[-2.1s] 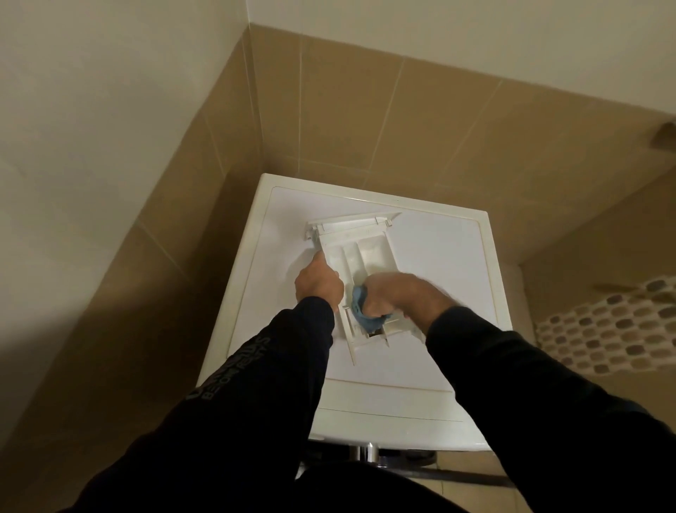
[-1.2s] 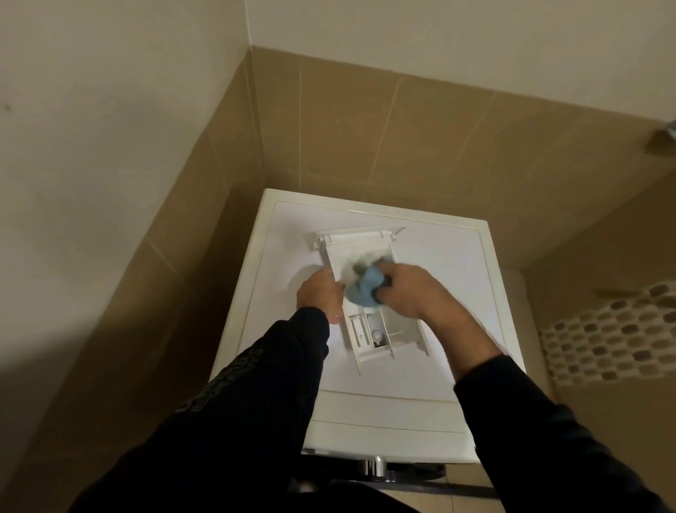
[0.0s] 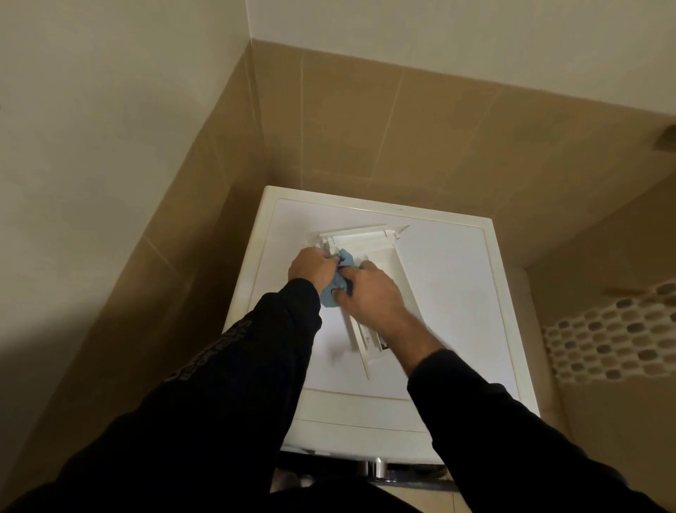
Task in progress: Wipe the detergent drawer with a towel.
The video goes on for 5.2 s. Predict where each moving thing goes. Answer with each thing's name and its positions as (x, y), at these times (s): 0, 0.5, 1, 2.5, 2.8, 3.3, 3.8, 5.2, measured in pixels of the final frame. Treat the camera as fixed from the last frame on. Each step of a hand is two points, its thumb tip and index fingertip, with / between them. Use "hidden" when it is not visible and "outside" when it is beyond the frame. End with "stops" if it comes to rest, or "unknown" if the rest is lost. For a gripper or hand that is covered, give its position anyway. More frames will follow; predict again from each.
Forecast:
white detergent drawer: (375, 288) (372, 290) (373, 288) (376, 292) (376, 288) (375, 290) (382, 282) (438, 184)
blue towel: (337, 279) (375, 374) (344, 268) (371, 345) (364, 287) (313, 279) (316, 274) (451, 163)
left hand: (337, 254)/(336, 263) (332, 258)/(332, 260) (333, 254)/(330, 261) (334, 258)/(330, 259) (337, 246)/(336, 263) (307, 257)/(310, 263) (316, 255)/(317, 262) (449, 161)/(432, 189)
right hand: (333, 285)/(335, 270) (376, 372)/(374, 365) (343, 288)/(344, 269) (375, 367)/(365, 343) (362, 307)/(373, 273) (337, 304)/(362, 282) (359, 289)/(357, 290) (460, 185)/(438, 161)

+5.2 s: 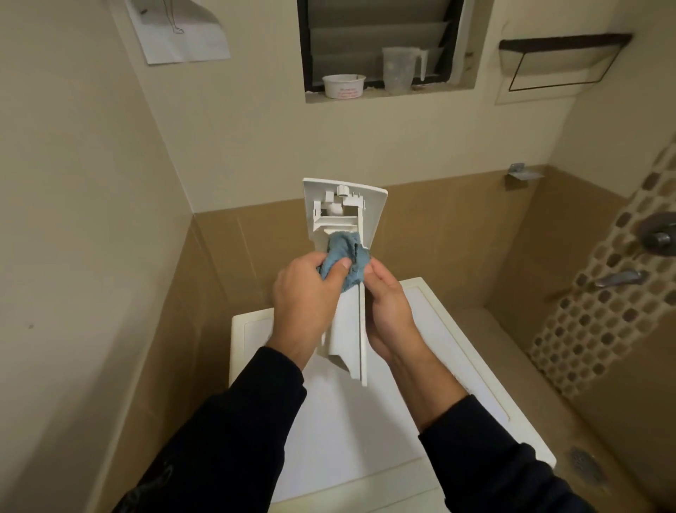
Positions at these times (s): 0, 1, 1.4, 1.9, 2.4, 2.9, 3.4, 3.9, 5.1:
white detergent drawer: (346, 270) (408, 185) (411, 188) (380, 222) (393, 216) (411, 213) (421, 210) (416, 219) (414, 238)
blue towel: (345, 257) (416, 245) (426, 238) (377, 209) (403, 244) (420, 244) (449, 273) (432, 235) (390, 221)
left hand: (343, 256)/(342, 274) (417, 252)/(413, 261) (423, 233)/(418, 231) (359, 201)/(358, 191) (391, 236)/(387, 242) (406, 236)/(401, 261) (440, 268)/(426, 254) (416, 225)/(412, 226) (370, 208)/(362, 211)
right hand: (359, 266)/(341, 257) (428, 188)/(418, 189) (427, 190)/(425, 202) (407, 208)/(405, 217) (424, 213)/(424, 221) (440, 209)/(442, 218) (455, 204)/(460, 214) (447, 212)/(447, 224) (448, 222)/(449, 233)

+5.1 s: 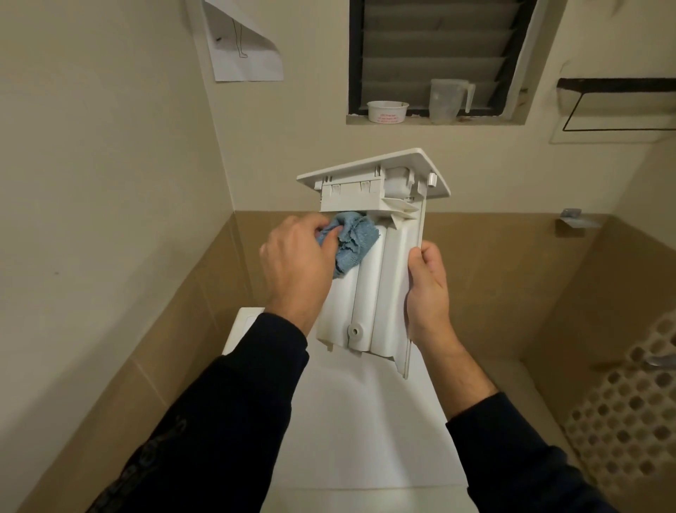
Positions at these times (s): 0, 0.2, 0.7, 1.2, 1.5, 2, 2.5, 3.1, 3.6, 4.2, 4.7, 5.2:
white detergent drawer: (372, 259) (369, 256) (365, 264) (365, 264) (378, 253) (376, 246) (414, 232) (372, 285) (374, 265) (372, 277) (356, 303) (377, 283)
blue towel: (351, 239) (349, 231) (347, 246) (341, 240) (348, 256) (342, 267) (356, 316) (321, 283) (323, 325) (301, 328) (307, 266) (329, 289)
left hand: (331, 224)/(326, 226) (335, 219)/(338, 245) (330, 220)/(355, 238) (342, 228)/(342, 228) (353, 249)/(354, 244) (343, 259)/(346, 259) (350, 305)/(354, 301) (316, 245)/(336, 261) (313, 286)/(332, 310) (287, 299)/(298, 320) (307, 259)/(309, 254) (324, 285)/(325, 283)
right hand: (410, 250)/(405, 261) (405, 247)/(400, 259) (401, 253)/(396, 266) (402, 252)/(395, 265) (414, 242)/(409, 257) (413, 247)/(412, 261) (444, 242)/(443, 254) (393, 276)/(393, 283) (414, 243)/(389, 259) (397, 253)/(400, 263) (390, 277)/(385, 280) (406, 265)/(393, 272)

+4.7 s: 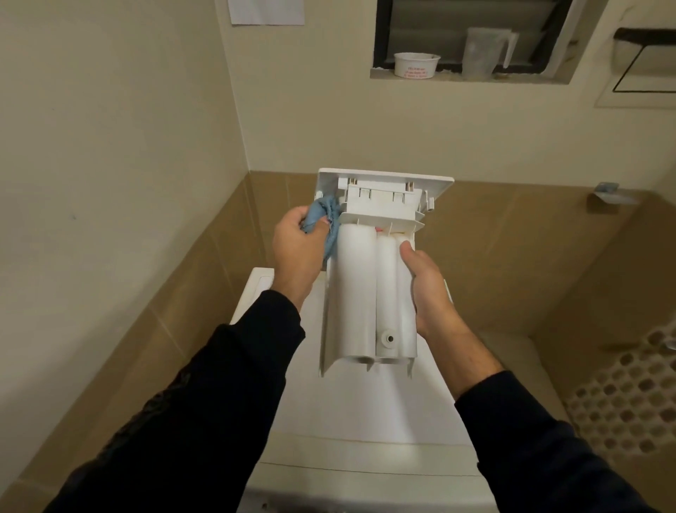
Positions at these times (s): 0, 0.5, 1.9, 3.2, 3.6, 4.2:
white detergent drawer: (372, 264) (395, 245) (345, 286) (347, 281) (357, 281) (370, 281)
blue towel: (323, 222) (345, 247) (351, 206) (365, 206) (342, 217) (328, 221)
left hand: (324, 215)/(326, 210) (340, 243)/(341, 241) (348, 216)/(350, 202) (359, 210)/(364, 191) (334, 226)/(343, 216) (324, 207)/(327, 198)
right hand: (410, 237)/(402, 243) (427, 227)/(411, 235) (358, 246)/(366, 261) (354, 247)/(371, 257) (371, 252)/(373, 269) (391, 260)/(378, 271)

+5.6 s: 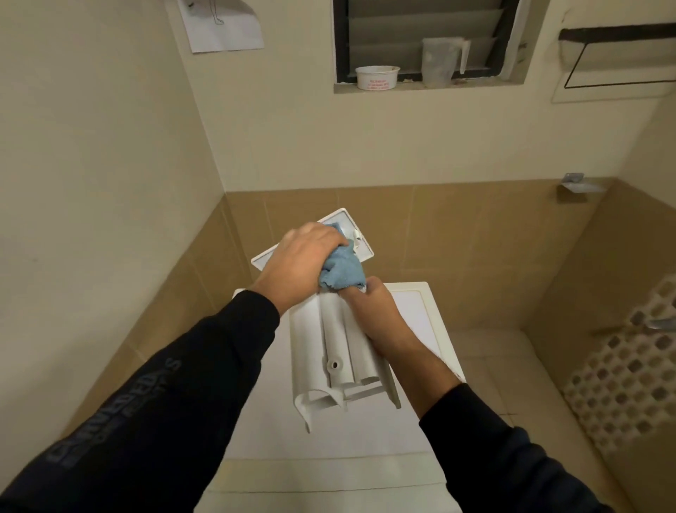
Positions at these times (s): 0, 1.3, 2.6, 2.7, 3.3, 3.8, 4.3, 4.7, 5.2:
white detergent drawer: (330, 312) (337, 308) (332, 297) (336, 295) (341, 267) (333, 270) (329, 281) (322, 284) (323, 290)
blue towel: (341, 267) (329, 271) (281, 283) (290, 286) (293, 280) (291, 335) (321, 301) (343, 276) (368, 247)
left hand: (334, 263)/(347, 249) (329, 265)/(326, 243) (285, 276)/(300, 281) (289, 268)/(310, 276) (290, 272)/(302, 272) (284, 230)/(328, 251) (291, 244)/(326, 259) (255, 257)/(315, 266) (309, 272)/(297, 263)
right hand: (340, 282)/(348, 294) (351, 275)/(355, 284) (354, 277)/(372, 292) (357, 274)/(371, 291) (361, 241)/(363, 251) (358, 248)/(364, 266) (330, 291)/(321, 298) (331, 302)/(328, 305) (378, 241)/(359, 241)

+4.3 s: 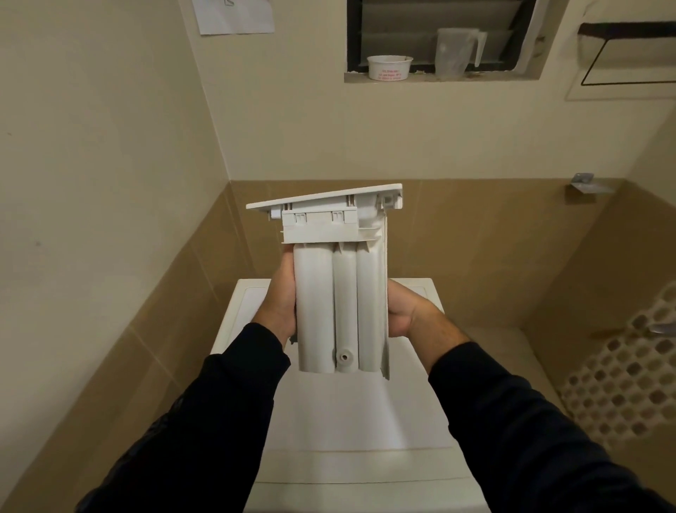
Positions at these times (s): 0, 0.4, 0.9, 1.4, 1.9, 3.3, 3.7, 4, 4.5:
white detergent drawer: (338, 275) (331, 278) (332, 284) (324, 278) (340, 278) (354, 282) (337, 277) (346, 284) (321, 299)
blue towel: (329, 295) (352, 270) (377, 242) (363, 265) (390, 277) (357, 228) (354, 233) (365, 240) (338, 287)
left hand: (301, 236)/(335, 253) (265, 248)/(325, 259) (319, 266)/(305, 255) (328, 278)/(293, 250) (325, 314)/(340, 276) (307, 248)/(340, 255) (302, 249)/(330, 256) (311, 259)/(339, 274) (284, 267)/(309, 283)
right hand: (338, 285)/(329, 292) (339, 296)/(336, 299) (389, 236)/(369, 236) (366, 214)/(351, 237) (369, 248)/(363, 242) (366, 247)/(360, 227) (357, 275)/(350, 247) (354, 267)/(345, 257) (336, 321)/(331, 319)

